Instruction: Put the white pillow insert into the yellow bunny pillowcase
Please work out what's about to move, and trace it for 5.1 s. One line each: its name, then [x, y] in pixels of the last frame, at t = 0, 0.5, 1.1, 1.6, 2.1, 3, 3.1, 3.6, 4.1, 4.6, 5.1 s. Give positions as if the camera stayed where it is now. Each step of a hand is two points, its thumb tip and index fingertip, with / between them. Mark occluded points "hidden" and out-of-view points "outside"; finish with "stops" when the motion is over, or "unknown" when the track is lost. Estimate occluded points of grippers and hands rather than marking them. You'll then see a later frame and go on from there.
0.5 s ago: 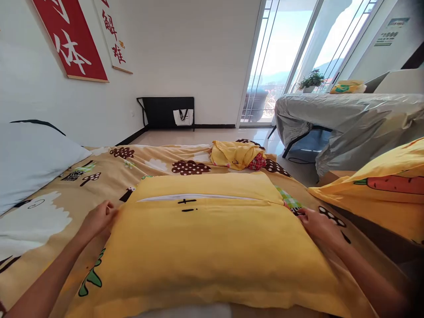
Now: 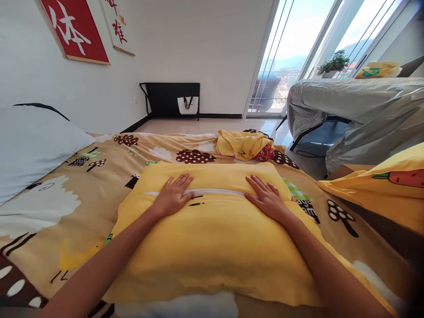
yellow bunny pillowcase with white insert: [213, 228] [207, 233] [208, 235] [212, 231] [207, 232] [212, 232] [213, 233] [207, 225] stops
left hand: [193, 196]/[193, 180] [143, 191]/[150, 179] [145, 197]/[149, 193] [194, 199]/[194, 197] [146, 199]/[151, 205] [164, 208]/[171, 208] [211, 209]/[215, 212] [266, 201]/[264, 203] [269, 204]/[267, 203] [269, 200]/[266, 200] [267, 198]/[264, 199]
right hand: [246, 196]/[246, 181] [274, 201]/[271, 192] [291, 219]/[283, 204] [247, 200]/[238, 195] [263, 200]/[261, 205] [278, 212]/[266, 205] [279, 213]/[266, 206] [277, 206]/[267, 207] [273, 203]/[274, 210] [275, 199]/[274, 205] [274, 199]/[274, 206]

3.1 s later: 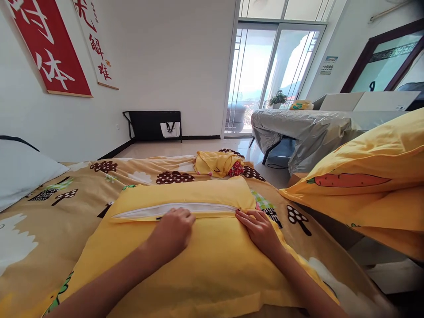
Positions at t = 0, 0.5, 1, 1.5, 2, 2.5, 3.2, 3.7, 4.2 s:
left hand: [183, 225]/[187, 228] [234, 211]/[234, 213] [237, 214]/[236, 214] [237, 210]/[235, 211] [235, 209]/[234, 210] [235, 206]/[235, 209] [223, 203]/[224, 206] [209, 203]/[210, 206] [188, 206]/[189, 209]
right hand: [244, 221]/[234, 216] [243, 215]/[236, 217] [241, 213]/[243, 219] [241, 208]/[242, 215] [241, 208]/[241, 215] [241, 208]/[237, 207] [232, 208]/[226, 204] [218, 206]/[213, 205] [202, 207]/[198, 209]

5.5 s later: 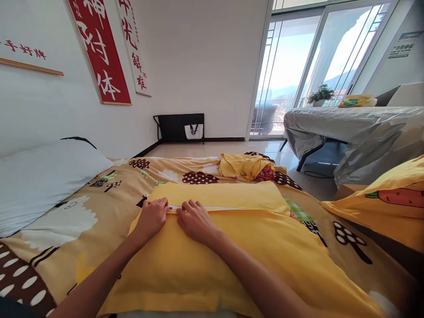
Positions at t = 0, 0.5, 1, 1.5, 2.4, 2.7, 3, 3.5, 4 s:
yellow bunny pillowcase with white insert: [222, 246] [222, 242] [222, 241] [218, 239] [216, 240] [215, 242] [213, 244] [216, 242] [215, 239]
left hand: [165, 206]/[166, 210] [149, 204]/[150, 208] [145, 207]/[146, 207] [154, 210]/[154, 213] [187, 198]/[190, 188] [164, 205]/[164, 196] [149, 205]/[154, 209] [147, 199]/[146, 209] [207, 185]/[209, 181]
right hand: [180, 219]/[179, 215] [166, 214]/[161, 214] [167, 216]/[159, 218] [203, 208]/[205, 212] [232, 199]/[228, 188] [254, 209]/[251, 198] [285, 212]/[283, 214] [296, 216]/[290, 226] [223, 190]/[221, 182]

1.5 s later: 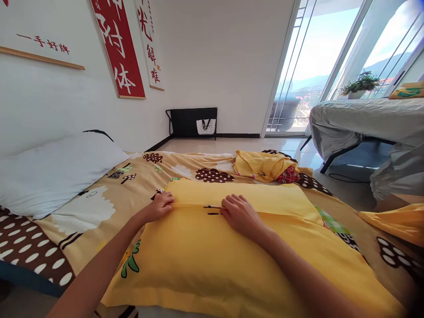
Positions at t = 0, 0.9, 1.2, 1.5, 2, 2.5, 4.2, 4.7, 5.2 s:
yellow bunny pillowcase with white insert: [238, 246] [236, 245] [233, 246] [229, 248] [233, 246] [233, 243] hidden [241, 181] [227, 223]
left hand: [169, 208]/[169, 210] [204, 198]/[207, 187] [178, 203]/[178, 193] [164, 201]/[168, 205] [161, 195]/[160, 205] [225, 184]/[226, 180] unknown
right hand: [221, 210]/[224, 214] [254, 202]/[250, 190] [278, 215]/[274, 202] [314, 221]/[310, 222] [329, 227]/[319, 237] [243, 191]/[240, 182] unknown

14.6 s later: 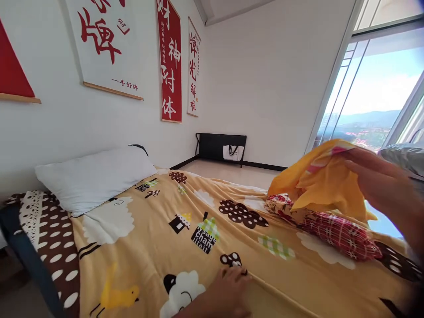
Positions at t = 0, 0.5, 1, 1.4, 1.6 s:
empty crumpled yellow pillowcase: [325, 179] [324, 265] outside [264, 289] [256, 269]
left hand: outside/[251, 277] [243, 224]/[247, 211] [241, 201]/[245, 200] [229, 198]/[232, 192] [192, 176]/[197, 172]
right hand: [338, 164]/[331, 152] outside/[412, 124] [311, 241]/[308, 205] [284, 262]/[278, 223] [331, 255]/[323, 221]

